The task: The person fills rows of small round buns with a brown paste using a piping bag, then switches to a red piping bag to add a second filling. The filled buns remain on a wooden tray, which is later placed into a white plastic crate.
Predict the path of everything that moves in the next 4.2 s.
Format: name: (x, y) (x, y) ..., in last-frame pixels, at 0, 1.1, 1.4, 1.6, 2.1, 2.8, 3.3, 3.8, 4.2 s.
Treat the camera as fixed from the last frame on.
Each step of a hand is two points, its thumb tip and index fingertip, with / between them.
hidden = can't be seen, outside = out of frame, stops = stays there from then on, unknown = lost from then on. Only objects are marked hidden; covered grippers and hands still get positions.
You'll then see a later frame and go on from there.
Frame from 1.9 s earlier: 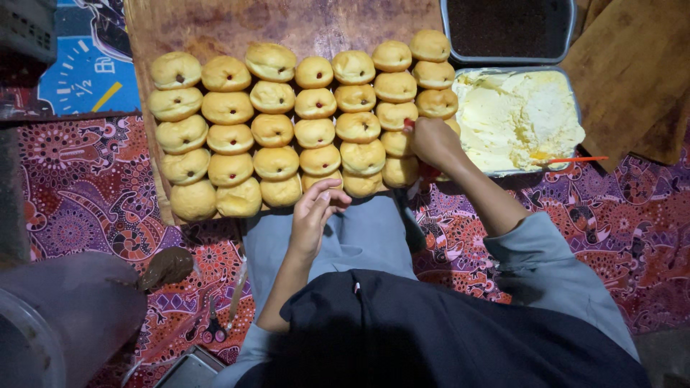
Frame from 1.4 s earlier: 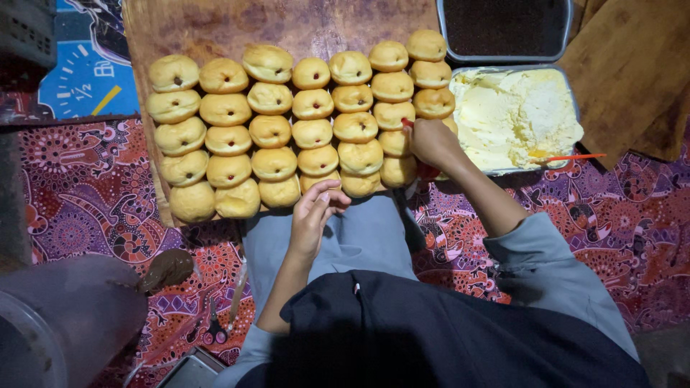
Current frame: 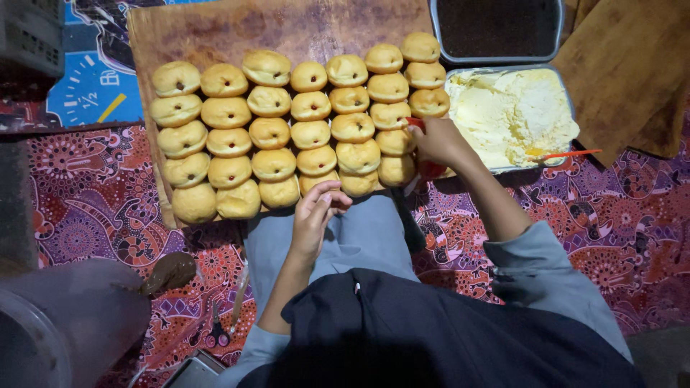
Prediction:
red piping bag: (429, 162) (450, 215) (467, 235) (471, 235) (492, 241) (511, 213) (510, 183) (460, 127) (435, 120)
left hand: (327, 196)/(339, 186) (441, 230)/(440, 245) (459, 254)/(450, 256) (472, 238)/(459, 245) (483, 235)/(471, 238) (476, 232)/(470, 250) (456, 256)/(453, 266) (438, 239)/(437, 234) (394, 220)/(395, 215)
right hand: (410, 127)/(419, 127) (463, 212)/(451, 185) (484, 218)/(480, 209) (482, 224)/(463, 220) (499, 247)/(483, 222) (518, 206)/(510, 213) (504, 167)/(515, 154) (433, 122)/(440, 99) (412, 118)/(419, 102)

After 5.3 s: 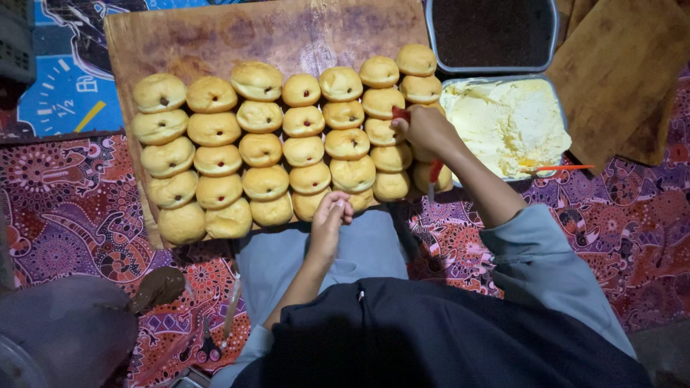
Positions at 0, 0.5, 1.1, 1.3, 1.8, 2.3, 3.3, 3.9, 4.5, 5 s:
red piping bag: (420, 133) (429, 130) (429, 101) (423, 99) (422, 103) (425, 103) (192, 302) (153, 301) (152, 311) hidden
wooden tray of buns: (277, 115) (277, 115) (277, 115) (277, 115) (277, 115) (277, 115) (277, 115) (277, 115) (277, 115) (293, 126)
left hand: (342, 202)/(348, 200) (329, 199)/(337, 197) (314, 199)/(322, 195) (311, 198)/(319, 195) (311, 198)/(319, 194) (311, 199)/(319, 195) (187, 285)/(173, 281) (140, 299)/(129, 306) (143, 307)/(131, 331) (138, 221)/(154, 212)
right hand: (392, 123)/(408, 127) (400, 124)/(421, 126) (402, 95)/(417, 88) (391, 93)/(409, 92) (391, 96)/(402, 97) (397, 92)/(417, 100) (273, 265)/(259, 247) (315, 238)/(311, 223) (362, 216)/(359, 204) (446, 196)/(440, 186)

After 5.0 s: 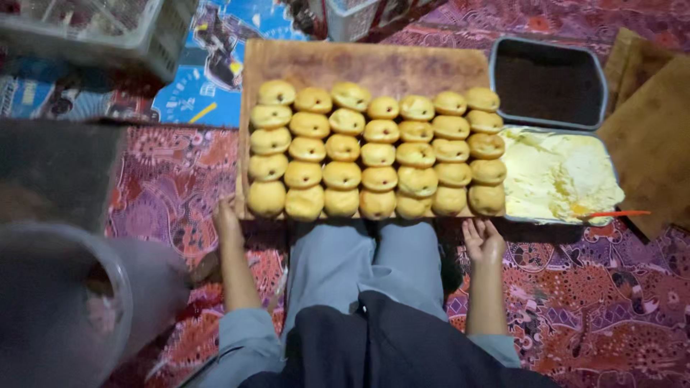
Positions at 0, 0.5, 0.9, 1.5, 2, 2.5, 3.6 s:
wooden tray of buns: (370, 131) (377, 122) (383, 45) outside outside outside hidden
left hand: (224, 196)/(235, 194) (236, 175)/(240, 183) (238, 113)/(241, 121) outside outside outside (613, 266)/(613, 262)
right hand: (489, 220)/(483, 212) (489, 199)/(491, 189) (502, 126)/(504, 113) outside outside (525, 62)/(518, 60) outside

